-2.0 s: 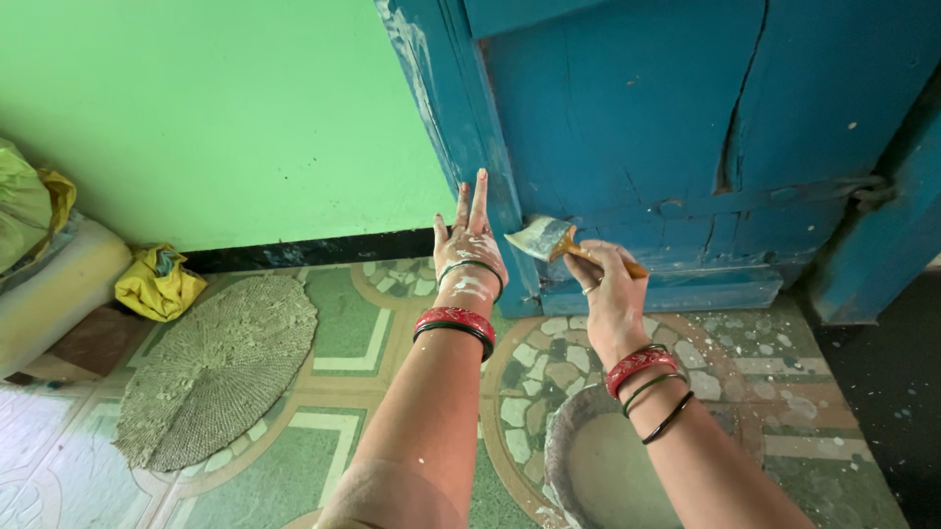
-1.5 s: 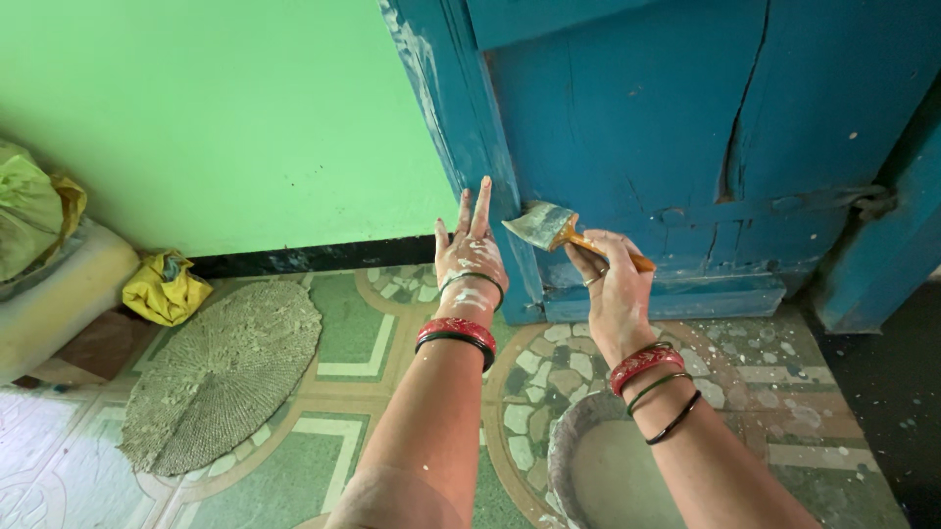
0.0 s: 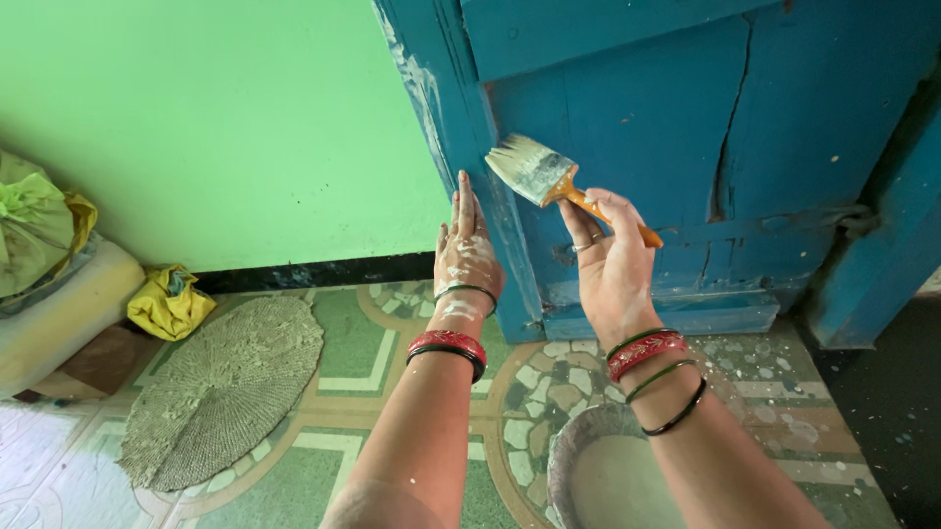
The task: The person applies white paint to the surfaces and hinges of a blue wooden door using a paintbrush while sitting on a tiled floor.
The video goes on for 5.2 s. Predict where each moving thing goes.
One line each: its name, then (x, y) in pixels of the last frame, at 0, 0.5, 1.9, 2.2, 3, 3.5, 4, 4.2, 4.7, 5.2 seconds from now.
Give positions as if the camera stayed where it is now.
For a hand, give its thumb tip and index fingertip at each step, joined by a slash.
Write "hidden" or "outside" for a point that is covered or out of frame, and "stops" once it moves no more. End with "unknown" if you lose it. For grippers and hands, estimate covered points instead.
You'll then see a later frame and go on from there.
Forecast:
paintbrush with orange handle: (560, 184) (563, 243) (578, 322) (579, 317) (666, 314) (748, 317) (671, 316) (592, 311) (594, 311) (579, 312)
left hand: (472, 250)/(467, 188) (480, 250)/(468, 189) (496, 255)/(467, 189) (499, 256)/(468, 192) (516, 257)/(468, 200) (521, 252)/(463, 198) (516, 263)/(464, 204) (504, 266)/(469, 201) (522, 278)/(479, 215) (519, 280)/(474, 213)
right hand: (606, 199)/(598, 199) (604, 253)/(595, 255) (594, 319)/(588, 321) (590, 306)/(587, 311) (681, 311)/(679, 311) (765, 308)/(758, 307) (681, 326)/(682, 317) (606, 315)/(608, 311) (606, 320)/(603, 317) (594, 319)/(595, 316)

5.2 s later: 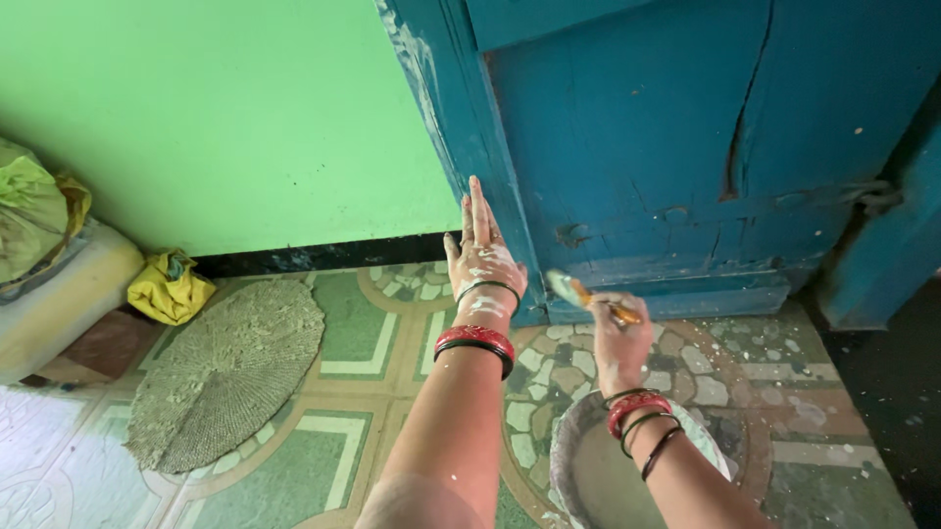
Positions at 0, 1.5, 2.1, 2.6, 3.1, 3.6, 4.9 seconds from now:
paintbrush with orange handle: (582, 295) (603, 308) (604, 308) (591, 305) (573, 308) (591, 311) (699, 310)
left hand: (521, 263)/(475, 194) (521, 268)/(481, 195) (522, 268)/(480, 198) (522, 266)/(481, 197) (522, 265)/(479, 196) (533, 266)/(483, 200) (547, 267)/(502, 212)
right hand: (598, 303)/(599, 300) (631, 306)/(629, 314) (634, 306)/(635, 308) (609, 315)/(611, 314) (588, 315)/(588, 310) (605, 331)/(604, 320) (705, 341)/(711, 329)

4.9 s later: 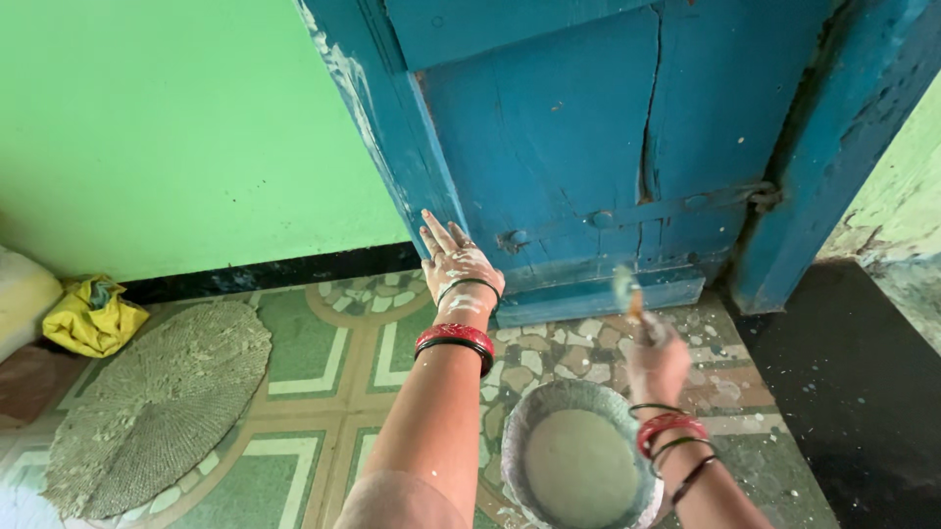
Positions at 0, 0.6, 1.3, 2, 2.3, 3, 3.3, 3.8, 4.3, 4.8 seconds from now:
paintbrush with orange handle: (634, 300) (539, 301) (737, 282) (551, 306) (640, 284) (743, 271) (643, 289) (714, 278) (724, 272) (591, 297)
left hand: (492, 269)/(446, 219) (502, 300)/(454, 247) (541, 304)/(495, 248) (526, 309)/(483, 253) (540, 315)/(501, 254) (565, 324)/(525, 255) (555, 323)/(516, 257) (563, 325)/(530, 259) (562, 322)/(545, 265) (564, 324)/(547, 264)
right hand: (641, 327)/(646, 316) (559, 324)/(555, 309) (741, 308)/(743, 295) (573, 324)/(566, 312) (662, 301)/(657, 293) (742, 287)/(748, 283) (644, 307)/(642, 314) (725, 295)/(724, 294) (721, 294)/(725, 289) (607, 322)/(609, 306)

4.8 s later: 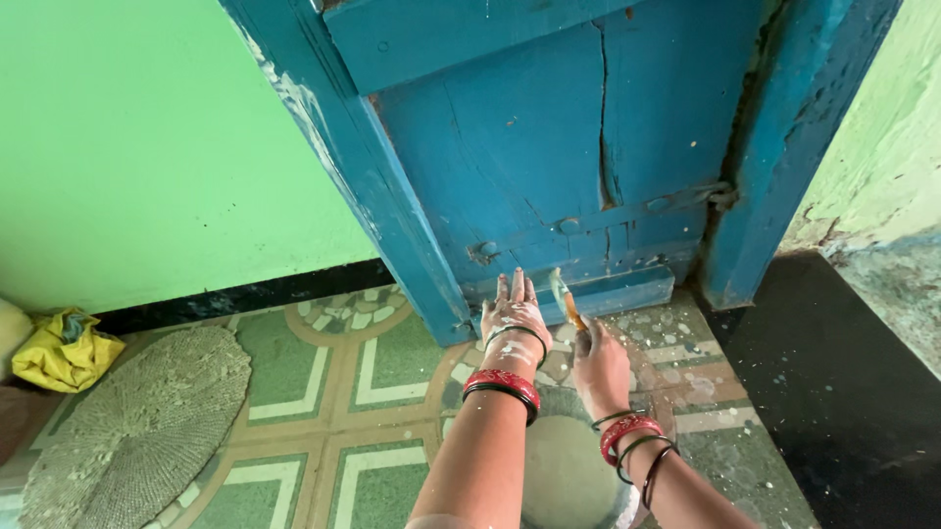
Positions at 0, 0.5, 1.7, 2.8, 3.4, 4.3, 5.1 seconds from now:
paintbrush with orange handle: (569, 304) (696, 275) (711, 269) (545, 322) (704, 281) (711, 286) (686, 275)
right hand: (585, 328)/(588, 312) (718, 299)/(716, 288) (716, 292)/(723, 282) (556, 330)/(555, 313) (737, 295)/(733, 293) (722, 297)/(714, 295) (695, 294)/(690, 290)

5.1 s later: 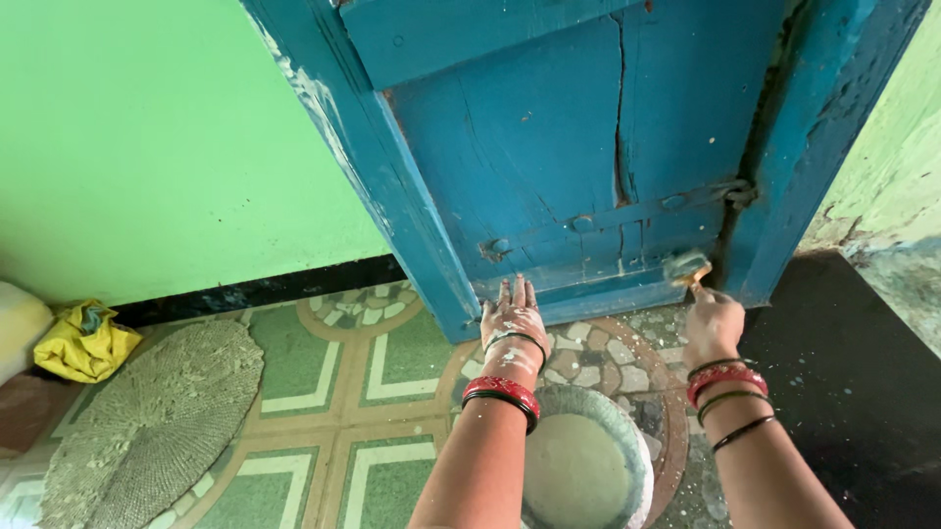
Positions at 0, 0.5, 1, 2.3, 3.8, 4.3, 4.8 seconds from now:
paintbrush with orange handle: (692, 275) (724, 263) (631, 280) (671, 282) (522, 310) (506, 317) (590, 292)
left hand: (537, 331)/(525, 278) (538, 336)/(523, 279) (537, 338)/(521, 278) (528, 333)/(512, 278) (489, 343)/(474, 287) (493, 347)/(479, 291) (502, 345)/(487, 288)
right hand: (701, 294)/(696, 290) (726, 286)/(724, 278) (635, 302)/(619, 314) (676, 291)/(678, 298) (547, 320)/(543, 310) (530, 326)/(529, 317) (624, 307)/(617, 295)

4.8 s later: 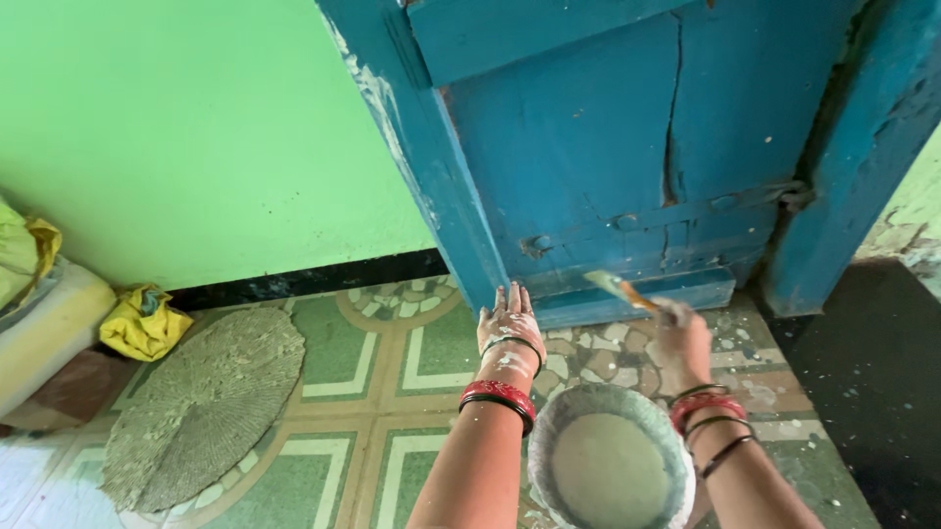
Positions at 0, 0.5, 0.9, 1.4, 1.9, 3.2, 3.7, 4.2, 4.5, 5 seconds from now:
paintbrush with orange handle: (626, 291) (721, 288) (582, 294) (535, 313) (549, 314) (546, 319) (625, 300) (749, 290) (715, 292) (540, 309)
left hand: (535, 340)/(522, 283) (561, 335)/(544, 275) (515, 340)/(500, 282) (516, 343)/(499, 282) (519, 344)/(501, 283) (520, 347)/(506, 291) (537, 336)/(527, 288) (565, 332)/(556, 282) (556, 336)/(545, 331) (528, 349)/(523, 344)
right hand: (663, 307)/(655, 295) (727, 313)/(730, 305) (584, 326)/(588, 313) (557, 334)/(555, 322) (574, 322)/(569, 315) (566, 323)/(566, 321) (648, 304)/(652, 306) (784, 295)/(776, 292) (727, 308)/(722, 312) (566, 327)/(562, 318)

